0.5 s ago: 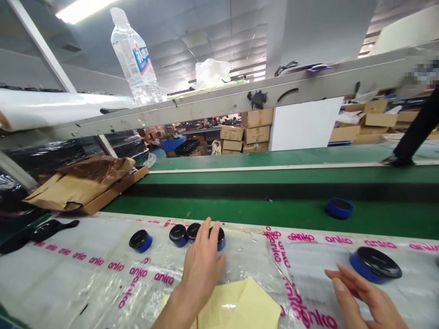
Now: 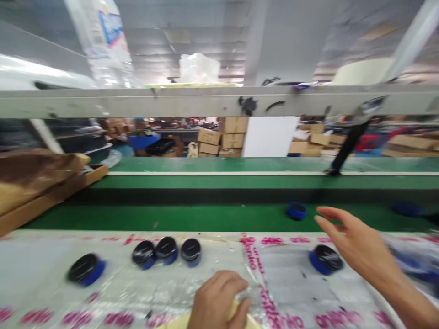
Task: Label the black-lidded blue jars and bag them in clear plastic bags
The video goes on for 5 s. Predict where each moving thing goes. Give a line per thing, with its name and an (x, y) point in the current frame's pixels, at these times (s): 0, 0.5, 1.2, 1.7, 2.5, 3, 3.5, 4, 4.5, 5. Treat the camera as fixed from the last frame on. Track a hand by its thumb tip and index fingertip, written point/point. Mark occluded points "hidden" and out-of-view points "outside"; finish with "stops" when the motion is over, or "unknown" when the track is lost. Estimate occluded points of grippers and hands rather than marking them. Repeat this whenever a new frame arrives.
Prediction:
black-lidded blue jar: (296, 211) (288, 206) (271, 291) (292, 303) (297, 294) (287, 283) (293, 285) stops
yellow label backing sheet: (180, 324) (180, 324) (180, 324) (180, 324) (180, 324) (180, 324) outside outside outside (219, 319)
left hand: (241, 299)/(248, 289) (221, 279)/(226, 271) (274, 320)/(271, 274) outside/(288, 274) (273, 328)/(268, 275) outside/(237, 292) (246, 320)/(251, 289) outside/(272, 319) outside (283, 304)/(287, 268)
right hand: (315, 219)/(315, 213) (281, 207)/(285, 198) (288, 279)/(265, 282) (281, 316)/(276, 280) (287, 287)/(289, 276) (283, 288)/(282, 262) (267, 321)/(259, 311) (279, 326)/outside outside (316, 277)/(306, 277)

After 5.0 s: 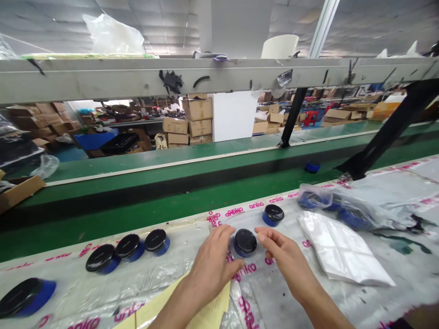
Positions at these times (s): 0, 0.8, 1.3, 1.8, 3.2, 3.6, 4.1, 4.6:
left hand: (237, 262)/(240, 232) (244, 258)/(245, 236) (246, 258)/(248, 239) (247, 256)/(248, 238) (245, 261)/(244, 227) (243, 245)/(241, 226) (241, 243)/(239, 224) (248, 262)/(240, 228)
right hand: (259, 233)/(255, 235) (253, 237)/(255, 251) (251, 238)/(255, 251) (252, 241)/(253, 250) (253, 243)/(251, 251) (253, 244)/(251, 253) (255, 236)/(251, 236) (254, 234)/(249, 240)

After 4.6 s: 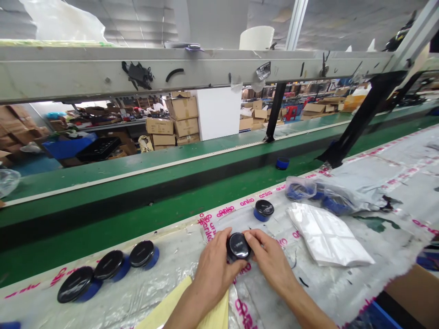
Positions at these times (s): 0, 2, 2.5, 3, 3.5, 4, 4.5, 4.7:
black-lidded blue jar: (238, 247) (256, 232) stops
black-lidded blue jar: (282, 164) (270, 158) (249, 183) (235, 271) (241, 265) (234, 259) (223, 250) (224, 250)
right hand: (246, 234)/(241, 240) (266, 156)/(270, 153) (245, 178)/(238, 179) (236, 266)/(228, 239) (246, 255)/(235, 239) (231, 256)/(233, 245) (226, 291)/(227, 273) (224, 295)/(224, 281)

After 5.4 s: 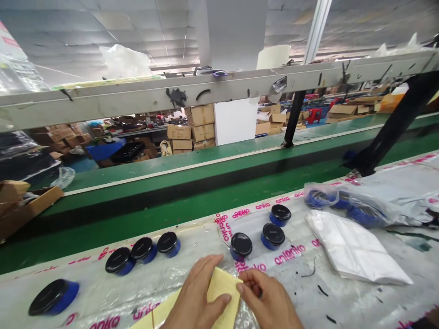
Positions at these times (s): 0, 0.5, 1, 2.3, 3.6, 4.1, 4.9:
yellow label backing sheet: (216, 292) (177, 312) (170, 318) (179, 300) stops
left hand: (222, 295)/(222, 259) (229, 280)/(231, 260) (235, 293)/(241, 269) (242, 260)/(237, 231) (244, 261)/(234, 224) (245, 262)/(236, 226) (246, 263)/(237, 227)
right hand: (239, 284)/(237, 286) (244, 280)/(239, 272) (246, 283)/(244, 292) (253, 241)/(253, 252) (245, 242)/(247, 252) (247, 244)/(246, 252) (247, 245)/(249, 256)

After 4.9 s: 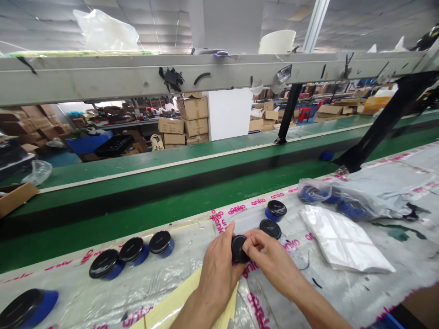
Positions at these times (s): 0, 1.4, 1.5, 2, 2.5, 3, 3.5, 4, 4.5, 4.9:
left hand: (243, 260)/(234, 224) (242, 261)/(236, 225) (242, 261)/(235, 225) (241, 262)/(236, 225) (241, 262)/(237, 226) (241, 268)/(237, 227) (242, 272)/(240, 229) (245, 267)/(239, 227) (239, 257)/(238, 228) (239, 259)/(239, 230)
right hand: (245, 242)/(247, 254) (246, 244)/(249, 256) (247, 245)/(250, 256) (247, 245)/(249, 256) (247, 248)/(248, 254) (250, 248)/(248, 257) (251, 254)/(245, 260) (251, 256)/(244, 260) (250, 255)/(247, 262) (249, 254)/(248, 264)

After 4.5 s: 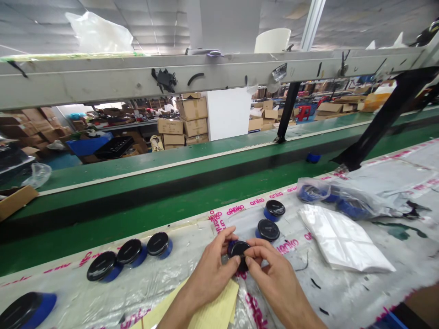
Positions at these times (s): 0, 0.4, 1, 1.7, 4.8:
black-lidded blue jar: (238, 254) (239, 254) (239, 254) (241, 254) (249, 216)
right hand: (248, 256)/(245, 264) (247, 255)/(246, 265) (247, 255)/(246, 265) (247, 247)/(244, 244) (358, 263)/(348, 259)

